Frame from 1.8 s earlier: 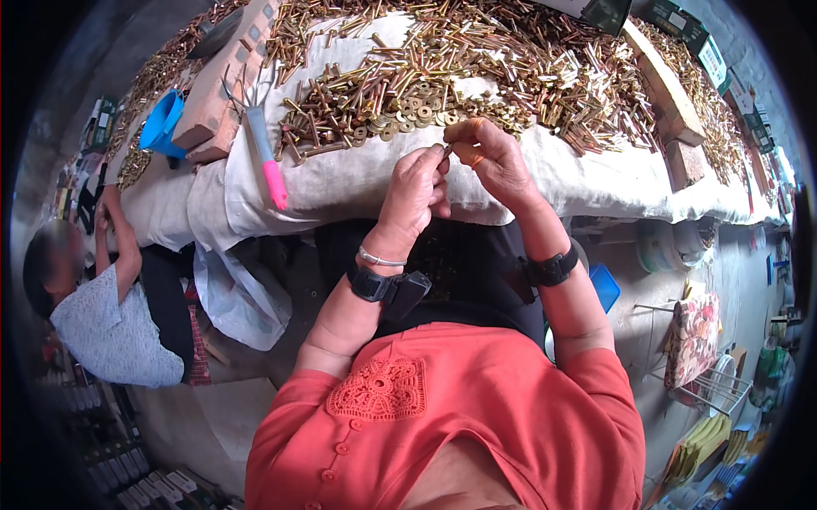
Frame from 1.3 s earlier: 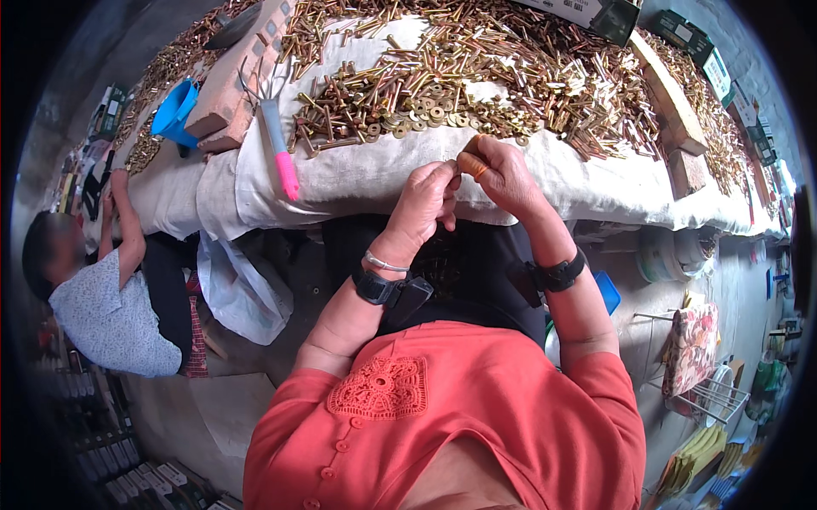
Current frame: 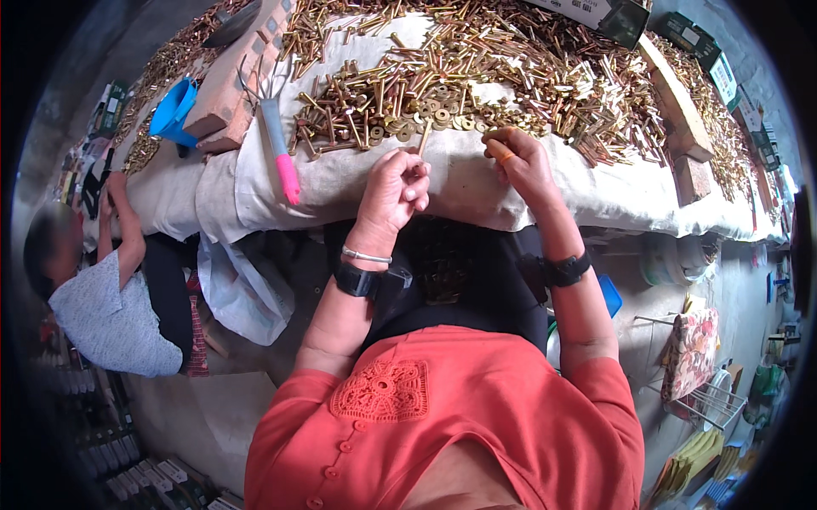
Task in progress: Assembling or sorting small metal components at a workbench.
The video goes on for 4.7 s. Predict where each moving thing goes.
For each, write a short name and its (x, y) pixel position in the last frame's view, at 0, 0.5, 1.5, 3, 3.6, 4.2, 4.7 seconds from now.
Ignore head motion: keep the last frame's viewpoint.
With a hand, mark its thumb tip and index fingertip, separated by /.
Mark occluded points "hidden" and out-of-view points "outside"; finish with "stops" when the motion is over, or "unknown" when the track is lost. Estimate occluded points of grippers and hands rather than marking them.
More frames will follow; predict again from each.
brass bolt: (424, 140) (441, 148) hidden (469, 160) (481, 163) (464, 155) (450, 149)
flat brass washer: hidden (477, 124) hidden (463, 165) (478, 166) hidden hidden
brass anchor sleeve: hidden hidden hidden (485, 146) (497, 146) (457, 164) (451, 146)
left hand: (412, 156)/(415, 159) (432, 154)/(444, 168) (455, 148)/(460, 164) (460, 163)/(463, 182) (471, 165)/(478, 181) (446, 145)/(465, 163) (439, 147)/(453, 165)
right hand: (490, 144)/(485, 144) (479, 130)/(478, 126) (468, 146)/(465, 153) (489, 149)/(486, 143) (506, 142)/(502, 144) (465, 164)/(465, 165) (504, 138)/(508, 132)

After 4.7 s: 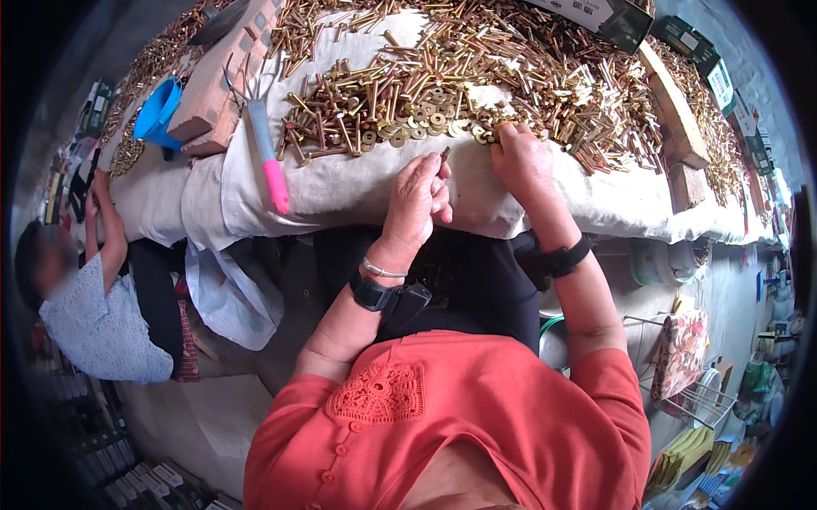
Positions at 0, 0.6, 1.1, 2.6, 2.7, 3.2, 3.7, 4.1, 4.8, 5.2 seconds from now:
brass bolt: (444, 157) (454, 167) (474, 176) (474, 184) (467, 179) (431, 152) (463, 182) (472, 188) (464, 178) (427, 150)
brass anchor sleeve: (446, 153) (457, 163) (478, 170) (478, 183) (471, 177) (434, 147) hidden hidden (468, 177) (429, 145)
small brass cone nut: hidden (499, 150) (483, 163) hidden hidden hidden hidden hidden hidden hidden
left hand: (433, 155)/(447, 173) (445, 162)/(455, 183) (468, 171)/(472, 191) (472, 178)/(477, 194) (472, 176)/(479, 191) (424, 150)/(430, 173) (457, 176)/(453, 200) (469, 182)/(465, 205) (460, 169)/(462, 191) (424, 145)/(433, 164)
right hand: (499, 144)/(502, 137) (504, 157)/(506, 146) (494, 167)/(486, 153) (479, 174)/(477, 179) (493, 162)/(469, 160) (465, 177)/(461, 129) (473, 182)/(469, 173) (471, 177)/(476, 183) (469, 164)/(467, 172) (445, 180)/(445, 145)

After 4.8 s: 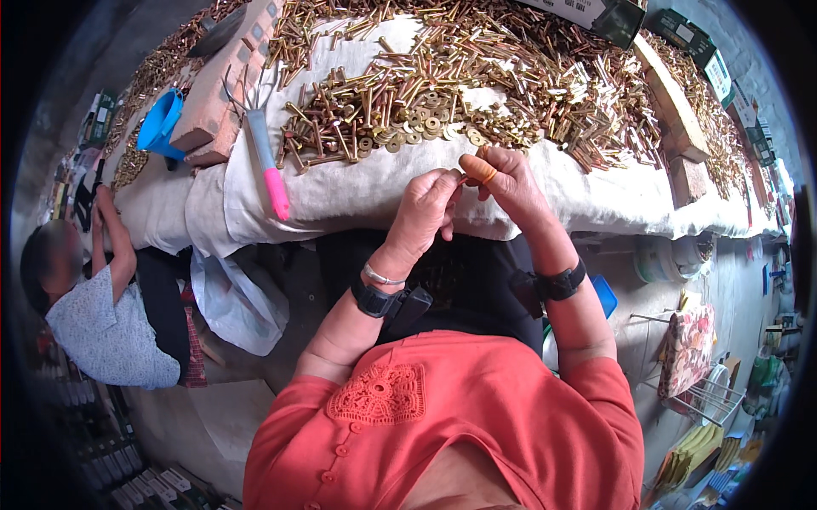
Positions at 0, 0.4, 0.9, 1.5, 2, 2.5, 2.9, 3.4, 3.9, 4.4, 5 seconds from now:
brass bolt: (462, 180) (425, 153) (452, 175) hidden hidden hidden hidden hidden hidden hidden hidden
brass anchor sleeve: (466, 178) (426, 148) hidden hidden hidden hidden hidden hidden hidden hidden hidden
brass bolt: hidden hidden hidden hidden hidden (419, 151) (420, 150) (451, 154) (463, 152) (456, 151) (470, 168)
flat brass washer: hidden hidden hidden hidden hidden hidden (463, 137) (456, 145) (459, 157) (452, 156) (465, 172)
brass anchor sleeve: hidden hidden hidden hidden hidden hidden hidden hidden hidden (520, 121) (484, 148)
left hand: (457, 171)/(460, 192) (421, 147)/(431, 166) (445, 173)/(450, 188) (393, 144)/(381, 140) (378, 116)/(362, 120) (427, 166)/(434, 166) (413, 156)/(427, 171) (443, 159)/(445, 178) (456, 156)/(459, 173) (449, 156)/(454, 174) (459, 174)/(464, 193)
right hand: (467, 165)/(465, 173) (442, 182)/(442, 147) (457, 166)/(457, 168) (473, 164)/(470, 172) (471, 171)/(469, 173) (464, 138)/(462, 131) (468, 139)/(476, 134) (463, 141)/(458, 141) (500, 129)/(503, 131) (517, 121)/(519, 114) (493, 149)/(488, 150)

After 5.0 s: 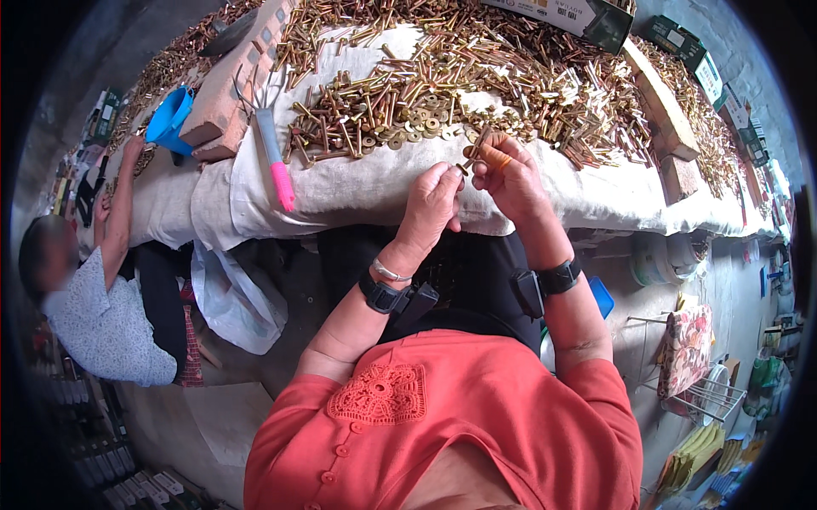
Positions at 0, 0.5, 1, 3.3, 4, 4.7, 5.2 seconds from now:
brass bolt: (466, 164) (461, 162) (450, 159) (466, 175) (468, 170) (464, 176) (470, 178)
brass anchor sleeve: (479, 145) (471, 150) (453, 155) (469, 172) (471, 169) (467, 174) (477, 174)
left hand: (456, 169)/(461, 188) (455, 164)/(453, 179) (438, 153)/(455, 168) (462, 170)/(462, 192) (464, 167)/(464, 188) (459, 170)/(458, 194) (463, 173)/(461, 199)
right hand: (487, 147)/(483, 148) (479, 152)/(478, 148) (469, 138)/(471, 137) (481, 168)/(472, 163) (477, 156)/(481, 168) (472, 168)/(471, 167) (489, 158)/(486, 174)

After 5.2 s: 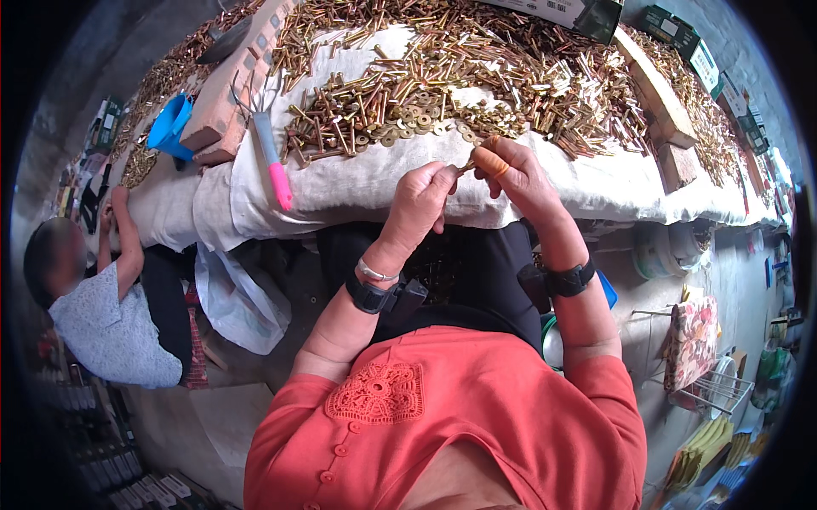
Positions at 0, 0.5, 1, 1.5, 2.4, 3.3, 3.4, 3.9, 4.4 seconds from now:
left hand: (454, 167)/(453, 192) (457, 167)/(458, 188) (454, 168)/(455, 190) (464, 174)/(466, 195) (454, 158)/(467, 170) (441, 166)/(444, 185) (444, 168)/(447, 185) (359, 147)/(346, 150) (359, 143)/(344, 150)
right hand: (478, 150)/(477, 167) (474, 165)/(471, 168) (472, 161)/(472, 175) (475, 171)/(474, 178) (470, 141)/(441, 142) (452, 163)/(452, 168) (451, 165)/(453, 170) (465, 161)/(461, 169) (464, 164)/(460, 168)

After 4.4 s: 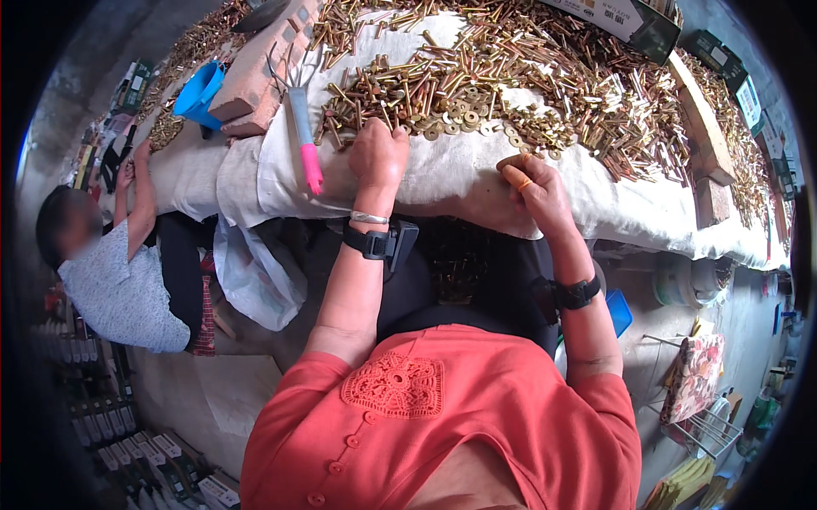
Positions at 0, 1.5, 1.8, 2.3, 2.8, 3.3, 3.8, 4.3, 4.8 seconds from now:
brass bolt: hidden (455, 138) (462, 141) (478, 140) (493, 139) (506, 155) (505, 167) (484, 161) (468, 149)
flat brass washer: hidden (492, 130) (485, 139) (487, 142) (489, 144) (499, 159) (503, 168) hidden hidden
brass anchor sleeve: hidden hidden hidden hidden hidden (548, 134) (521, 156) (488, 157) (470, 147)
left hand: (398, 131)/(382, 136) (464, 149)/(459, 161) (466, 150)/(472, 164) (492, 153)/(494, 164) (489, 149)/(493, 164) (498, 162)/(500, 177) (504, 170)/(504, 187) (474, 149)/(486, 162) (461, 146)/(469, 163)
right hand: (506, 169)/(502, 172) (494, 134)/(496, 130) (494, 140)/(490, 137) (494, 148)/(493, 154) (584, 139)/(587, 135) (555, 138)/(550, 135) (535, 153)/(530, 138) (500, 132)/(503, 150) (495, 141)/(491, 136)

